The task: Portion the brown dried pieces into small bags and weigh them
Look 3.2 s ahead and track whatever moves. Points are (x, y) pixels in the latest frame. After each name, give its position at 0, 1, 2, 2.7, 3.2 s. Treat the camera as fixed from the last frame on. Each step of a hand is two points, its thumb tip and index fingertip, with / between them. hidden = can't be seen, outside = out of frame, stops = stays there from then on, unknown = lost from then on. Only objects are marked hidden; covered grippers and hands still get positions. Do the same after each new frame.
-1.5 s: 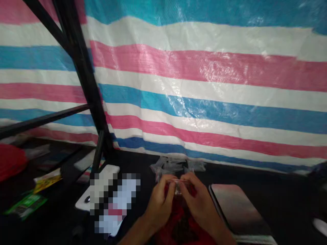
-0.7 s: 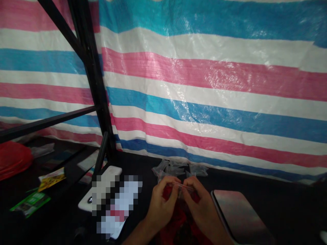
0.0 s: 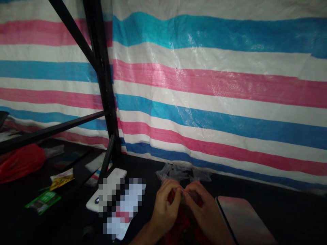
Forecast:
small clear zip bag: (182, 196) (151, 169) (145, 173) stops
small clear zip bag: hidden (195, 185) (190, 182) (179, 184) (181, 210)
left hand: (180, 188)/(183, 194) (147, 158)/(149, 160) (185, 186)/(193, 189) (178, 179)/(181, 174) (185, 213)/(183, 210)
right hand: (184, 191)/(185, 198) (197, 183)/(192, 180) (192, 191)/(189, 179) (185, 189)/(182, 192) (199, 221)/(190, 208)

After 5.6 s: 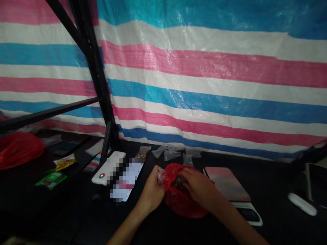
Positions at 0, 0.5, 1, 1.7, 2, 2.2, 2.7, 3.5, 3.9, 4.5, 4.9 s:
small clear zip bag: (161, 177) (150, 163) (179, 170) (179, 177) (181, 177) (179, 174) (171, 167) (165, 165) (168, 166) (176, 175) (176, 172)
small clear plastic scoop cup: (180, 182) (185, 176) (196, 171) (184, 175) (186, 174) (189, 170) (189, 180) (181, 180) (182, 181) (181, 174) (186, 167)
left hand: (172, 182)/(165, 177) (162, 164)/(159, 162) (180, 171)/(182, 164) (185, 180)/(186, 170) (185, 183)/(186, 169) (183, 176)/(183, 168) (174, 167)/(173, 165) (172, 166)/(170, 164) (174, 164)/(172, 164) (179, 176)/(181, 168) (179, 171)/(179, 168)
right hand: (187, 183)/(176, 177) (187, 182)/(181, 177) (197, 179)/(194, 172) (188, 177)/(179, 169) (189, 178)/(178, 176) (193, 172)/(185, 166) (198, 185)/(186, 181) (188, 185)/(177, 179) (186, 185)/(177, 177) (187, 177)/(176, 170) (190, 171)/(184, 162)

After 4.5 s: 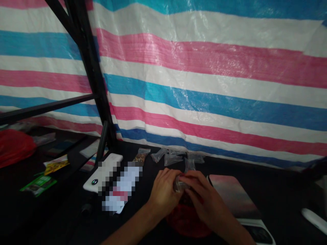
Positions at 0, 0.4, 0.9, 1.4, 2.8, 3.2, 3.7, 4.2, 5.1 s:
small clear zip bag: (177, 184) (177, 181) (172, 175) (167, 175) (172, 175) (175, 183) (173, 180) (166, 178) (166, 171)
small clear plastic scoop cup: (183, 184) (189, 177) (192, 186) (191, 189) (190, 177) (183, 181) (191, 179) (188, 192) (184, 182)
left hand: (180, 185)/(183, 176) (181, 180)/(181, 176) (173, 177)/(175, 174) (169, 177)/(168, 173) (178, 176)/(178, 175) (180, 184)/(182, 179) (178, 176)/(179, 175) (174, 184)/(168, 178) (171, 169)/(171, 168)
right hand: (190, 188)/(178, 180) (194, 182)/(187, 171) (199, 189)/(186, 185) (200, 194)/(185, 186) (191, 182)/(184, 172) (188, 185)/(180, 174) (195, 184)/(187, 176) (198, 199)/(188, 193) (189, 190)/(182, 180)

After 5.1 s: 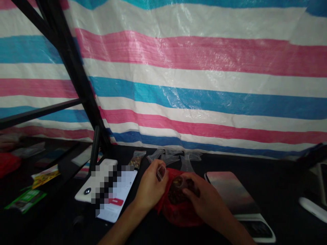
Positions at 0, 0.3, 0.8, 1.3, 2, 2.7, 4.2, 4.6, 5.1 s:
small clear zip bag: (161, 173) (168, 179) (171, 183) (170, 186) (161, 174) (167, 180) (169, 180) (161, 174) (175, 186)
small clear plastic scoop cup: (180, 182) (182, 179) (182, 179) (188, 186) (181, 191) (183, 182) (182, 180) hidden hidden
left hand: (166, 171)/(166, 169) (173, 178)/(175, 176) (177, 183)/(180, 177) (171, 183)/(170, 181) (170, 178)/(166, 176) (174, 177)/(174, 177) (176, 178)/(178, 167) (171, 168)/(169, 167) (176, 175)/(178, 174)
right hand: (186, 190)/(178, 181) (186, 184)/(179, 173) (186, 184)/(180, 171) (193, 191)/(184, 184) (190, 195)/(178, 186) (187, 187)/(180, 175) (186, 186)/(183, 176) (187, 191)/(180, 177) (175, 199)/(173, 177)

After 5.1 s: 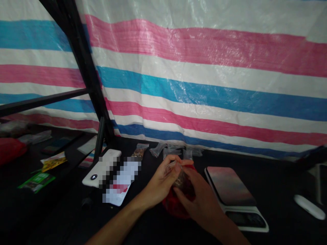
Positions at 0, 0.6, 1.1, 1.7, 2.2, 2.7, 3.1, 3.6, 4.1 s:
small clear zip bag: (179, 177) (215, 166) (232, 183) (234, 185) (235, 183) (202, 181) (196, 185) (221, 176) (232, 185)
left hand: (181, 166)/(182, 166) (184, 179)/(184, 160) (176, 170)/(181, 162) (172, 167)/(180, 166) (171, 167)/(179, 167) (169, 162)/(171, 162) (169, 162)/(172, 163) stops
right hand: (177, 189)/(176, 169) (206, 171)/(204, 160) (232, 186)/(226, 169) (238, 185)/(231, 168) (234, 192)/(228, 177) (203, 184)/(194, 174) (197, 187)/(189, 184) (217, 178)/(211, 173) (243, 170)/(239, 159)

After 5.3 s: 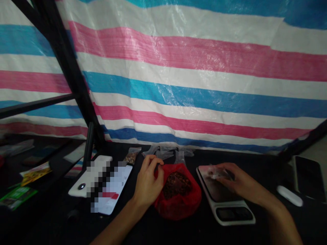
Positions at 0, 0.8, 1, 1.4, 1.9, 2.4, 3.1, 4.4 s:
small clear zip bag: (219, 174) (187, 184) (188, 183) (215, 172) (220, 179) (219, 177) (218, 169) (168, 177)
left hand: (158, 166)/(164, 165) (154, 164)/(160, 162) (154, 164)/(160, 162) (154, 164)/(160, 162) (154, 164)/(158, 158) (153, 163)/(155, 155) (155, 163)/(159, 158) (161, 165)/(165, 172)
right hand: (215, 177)/(213, 169) (186, 185)/(182, 187) (186, 185)/(182, 186) (206, 173)/(203, 169) (235, 175)/(224, 157) (224, 180)/(215, 164) (213, 171)/(211, 166) (173, 167)/(172, 173)

